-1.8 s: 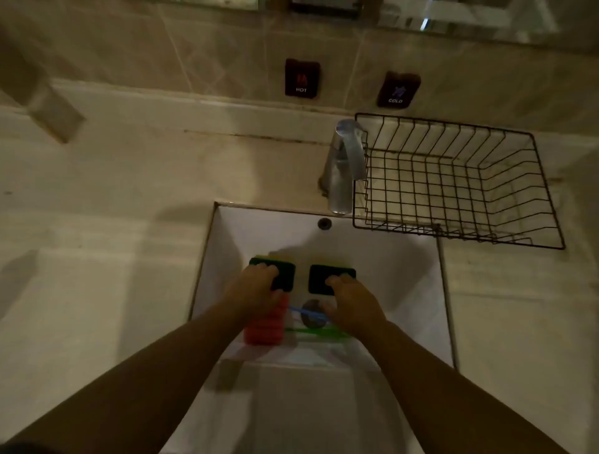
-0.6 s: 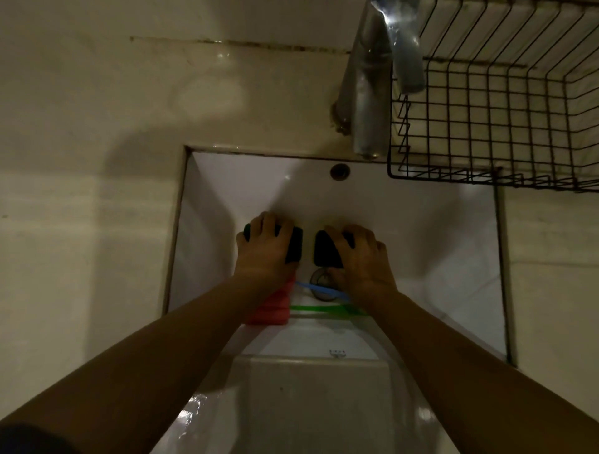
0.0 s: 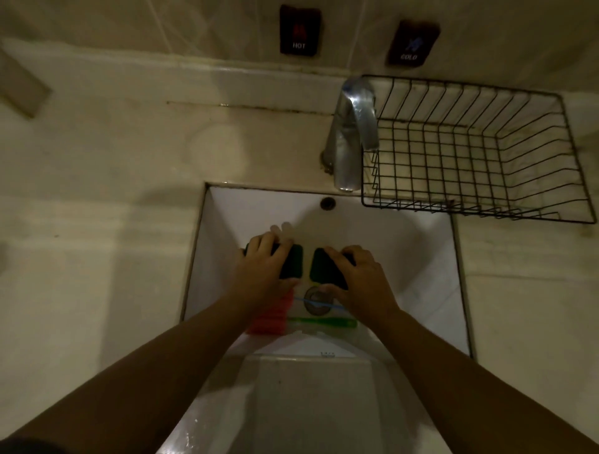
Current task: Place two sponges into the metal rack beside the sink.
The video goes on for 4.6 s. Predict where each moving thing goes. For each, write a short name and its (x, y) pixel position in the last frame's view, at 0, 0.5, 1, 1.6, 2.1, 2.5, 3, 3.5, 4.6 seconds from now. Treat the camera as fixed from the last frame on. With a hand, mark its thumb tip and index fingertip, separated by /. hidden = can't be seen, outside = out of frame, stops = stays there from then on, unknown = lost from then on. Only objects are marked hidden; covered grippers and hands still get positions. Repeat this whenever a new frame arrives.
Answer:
green and yellow sponge: (276, 260) (269, 250) (266, 229) (324, 217) (424, 185) (440, 161) (415, 146) (404, 140) (405, 133)
green and yellow sponge: (335, 267) (349, 260) (357, 237) (430, 222) (493, 199) (502, 173) (473, 150) (453, 142) (450, 136)
left hand: (297, 280)/(288, 235) (295, 278)/(283, 224) (299, 256)/(281, 199) (357, 249)/(345, 182) (456, 211)/(434, 155) (464, 180)/(448, 136) (431, 162)/(422, 125) (415, 155)/(411, 119) (419, 147)/(412, 116)
right hand: (322, 287)/(329, 246) (333, 284)/(346, 236) (340, 259)/(353, 204) (405, 239)/(439, 184) (471, 216)/(499, 162) (486, 189)/(501, 145) (457, 162)/(465, 129) (444, 159)/(449, 125) (440, 155)/(447, 124)

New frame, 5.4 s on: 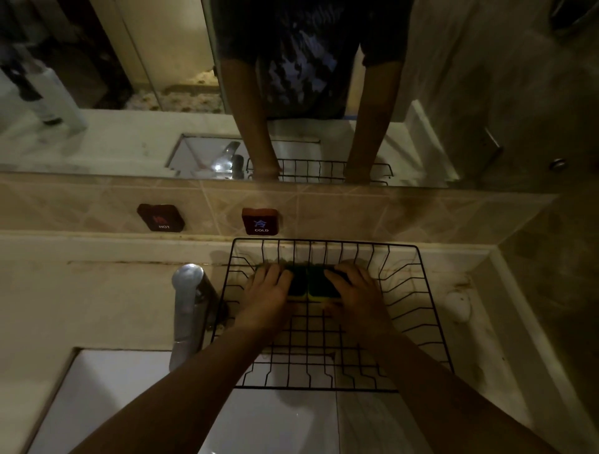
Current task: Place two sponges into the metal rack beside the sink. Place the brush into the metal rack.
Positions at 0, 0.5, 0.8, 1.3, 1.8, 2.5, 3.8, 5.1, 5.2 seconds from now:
red sponge brush with blue handle: outside outside outside outside outside outside outside (142, 447) (142, 442)
left hand: (295, 303)/(291, 271) (280, 349)/(278, 310) (228, 425)/(235, 377) outside outside outside outside outside outside
right hand: (324, 305)/(329, 269) (314, 352)/(315, 323) (275, 424)/(285, 383) outside outside outside outside outside outside

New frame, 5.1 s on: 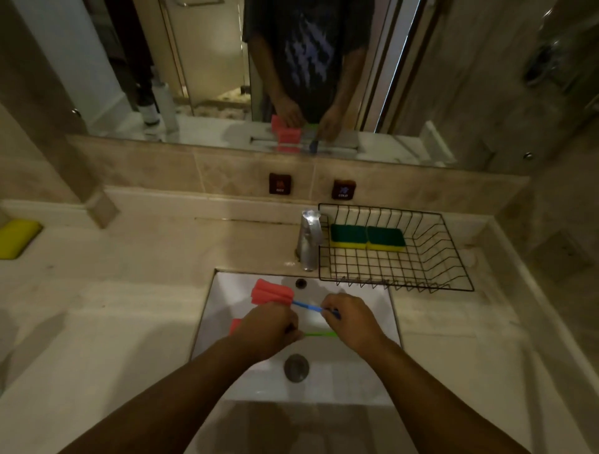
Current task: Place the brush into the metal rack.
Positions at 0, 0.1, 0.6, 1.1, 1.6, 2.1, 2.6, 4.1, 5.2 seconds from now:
red sponge brush with blue handle: (297, 303) (300, 298) (306, 295) (326, 287) (372, 264) (379, 251) (369, 257) stops
red sponge brush with green handle: (286, 332) (290, 328) (296, 323) (314, 313) (367, 281) (375, 265) (372, 270) stops
left hand: (303, 334)/(295, 332) (307, 329)/(298, 329) (313, 321)/(303, 320) (334, 312)/(323, 313) (384, 282)/(375, 282) (386, 263)/(381, 265) (385, 267)/(379, 269) (376, 276)/(373, 278) (379, 272)/(377, 275)
right hand: (322, 309)/(321, 311) (326, 305)/(324, 307) (332, 303)/(330, 305) (352, 297)/(350, 302) (395, 272)/(394, 276) (397, 255)/(396, 259) (386, 259)/(386, 262) stops

